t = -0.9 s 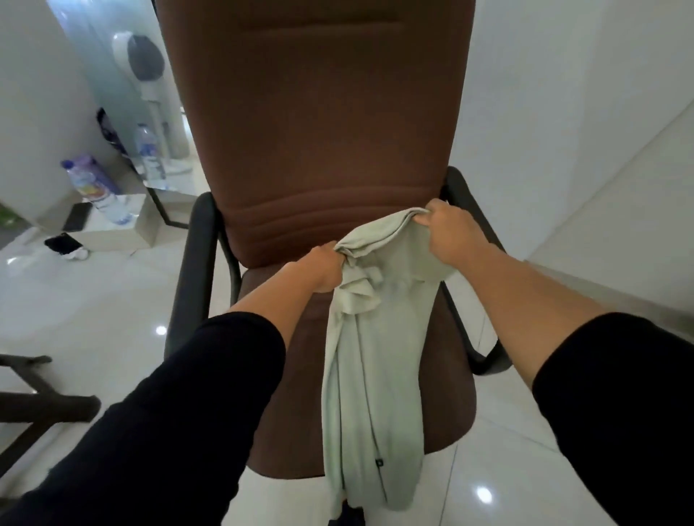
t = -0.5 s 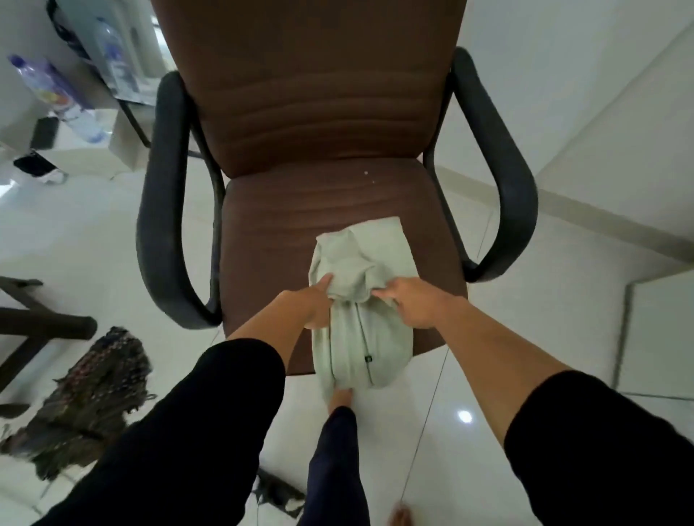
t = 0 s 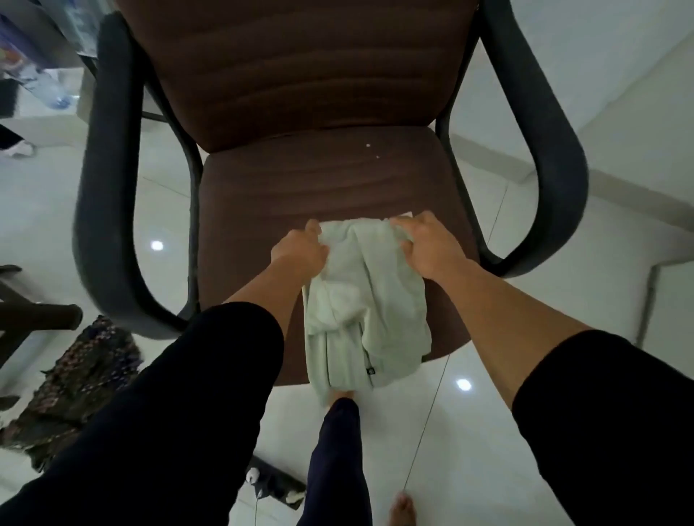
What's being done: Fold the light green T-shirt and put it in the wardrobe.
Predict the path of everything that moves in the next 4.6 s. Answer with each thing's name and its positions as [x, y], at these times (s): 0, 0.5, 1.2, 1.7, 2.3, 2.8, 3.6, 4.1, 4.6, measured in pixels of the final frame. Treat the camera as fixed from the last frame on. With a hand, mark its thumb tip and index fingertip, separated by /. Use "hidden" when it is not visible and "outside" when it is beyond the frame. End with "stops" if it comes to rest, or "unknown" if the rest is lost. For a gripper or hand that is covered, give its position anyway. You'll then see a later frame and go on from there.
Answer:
light green T-shirt: [364, 302] [367, 288] [361, 267] [352, 231] [351, 242] [359, 229] outside hidden hidden
left hand: [324, 244]/[315, 231] [323, 203]/[314, 200] [315, 157]/[314, 147] [290, 195]/[299, 184] [348, 272]/[321, 205] [349, 243]/[324, 176] unknown
right hand: [405, 239]/[392, 217] [414, 194]/[408, 192] [408, 154]/[401, 144] [422, 186]/[399, 171] [353, 268]/[378, 211] [365, 236]/[391, 183] unknown

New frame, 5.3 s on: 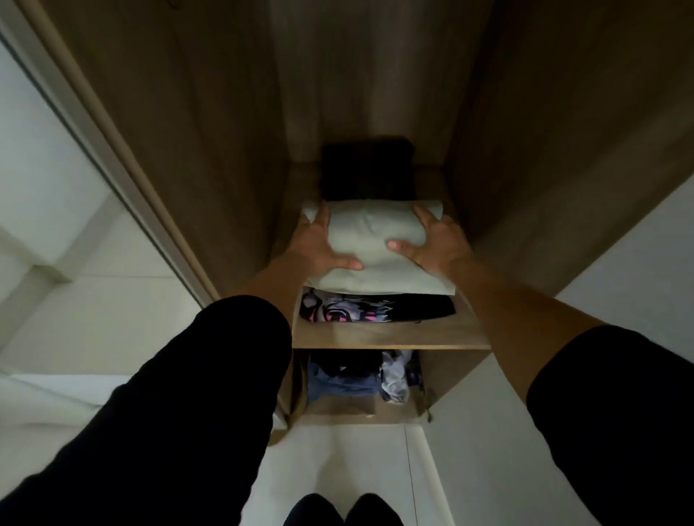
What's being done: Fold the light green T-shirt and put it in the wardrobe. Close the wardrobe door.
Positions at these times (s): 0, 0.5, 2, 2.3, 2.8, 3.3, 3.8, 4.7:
light green T-shirt: [374, 246] [372, 272] [428, 449] [428, 449] [428, 449] [428, 449] hidden hidden
left hand: [363, 267]/[322, 199] [360, 300]/[322, 233] unknown
right hand: [388, 239]/[416, 201] [397, 257]/[414, 233] unknown

